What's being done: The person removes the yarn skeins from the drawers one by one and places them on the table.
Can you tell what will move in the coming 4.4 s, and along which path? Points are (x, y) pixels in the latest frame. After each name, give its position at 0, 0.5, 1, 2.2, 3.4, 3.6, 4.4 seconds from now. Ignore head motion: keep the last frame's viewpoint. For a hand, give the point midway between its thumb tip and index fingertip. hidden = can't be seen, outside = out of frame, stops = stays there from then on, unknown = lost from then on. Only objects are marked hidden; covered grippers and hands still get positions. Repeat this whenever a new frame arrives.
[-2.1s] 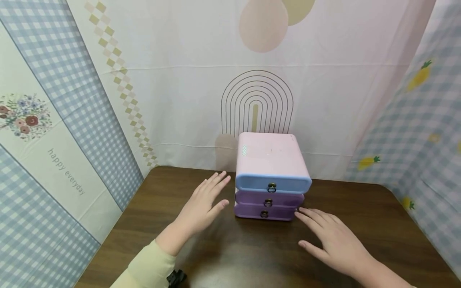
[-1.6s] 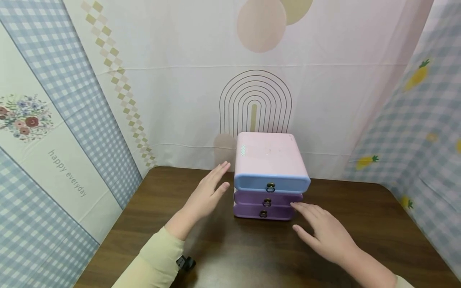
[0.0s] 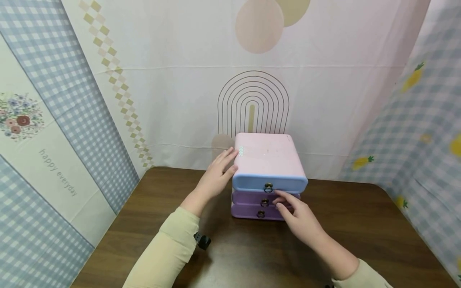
right hand: (276, 197) (274, 196) (272, 196) (268, 192) (269, 195) (270, 197) (272, 199)

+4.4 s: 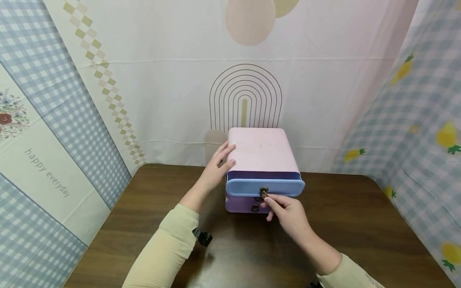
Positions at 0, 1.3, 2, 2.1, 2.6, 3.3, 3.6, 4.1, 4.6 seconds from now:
blue plastic drawer: (264, 185) (265, 193) (266, 198) (266, 199) (266, 202) stops
right hand: (265, 197) (265, 217) (265, 226) (265, 228) (267, 237) (268, 247) (268, 247) (270, 244) (267, 239)

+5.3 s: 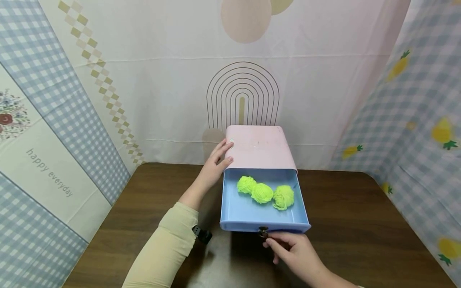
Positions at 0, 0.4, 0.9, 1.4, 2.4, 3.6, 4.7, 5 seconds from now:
right hand: (267, 240) (271, 240) (282, 239) (297, 215) (286, 194) (283, 199) stops

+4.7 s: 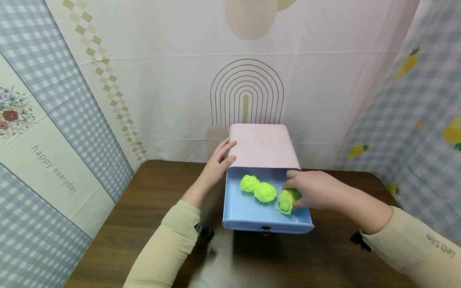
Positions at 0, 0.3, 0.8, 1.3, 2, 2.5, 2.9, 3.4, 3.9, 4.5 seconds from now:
neon green yarn ball: (287, 201) (286, 200) (286, 193) (296, 188) (326, 187) (322, 198) (320, 209) stops
right hand: (289, 202) (289, 202) (290, 194) (299, 189) (328, 187) (324, 199) (320, 210) (322, 212) (322, 210) (326, 202)

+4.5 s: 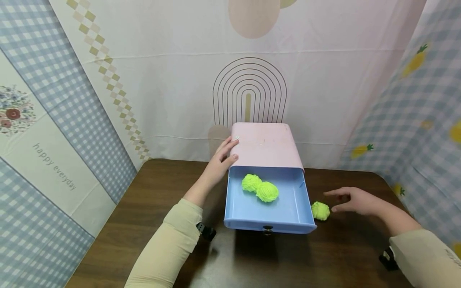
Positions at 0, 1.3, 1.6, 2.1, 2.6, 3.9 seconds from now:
right hand: (329, 202) (310, 177) (291, 183) (271, 189) (266, 194) (268, 195)

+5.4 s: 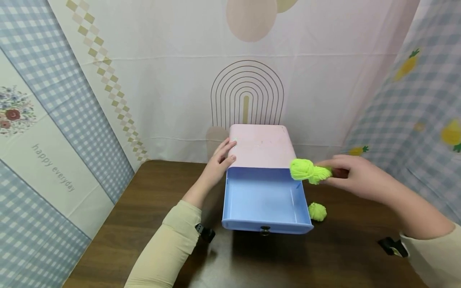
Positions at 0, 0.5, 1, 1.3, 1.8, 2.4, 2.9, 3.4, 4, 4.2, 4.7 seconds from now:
joined pair of neon green yarn balls: (310, 172) (331, 186) (341, 206) (342, 212) (341, 214) (341, 211) (341, 210) (342, 215) stops
right hand: (316, 176) (338, 188) (348, 207) (350, 211) stops

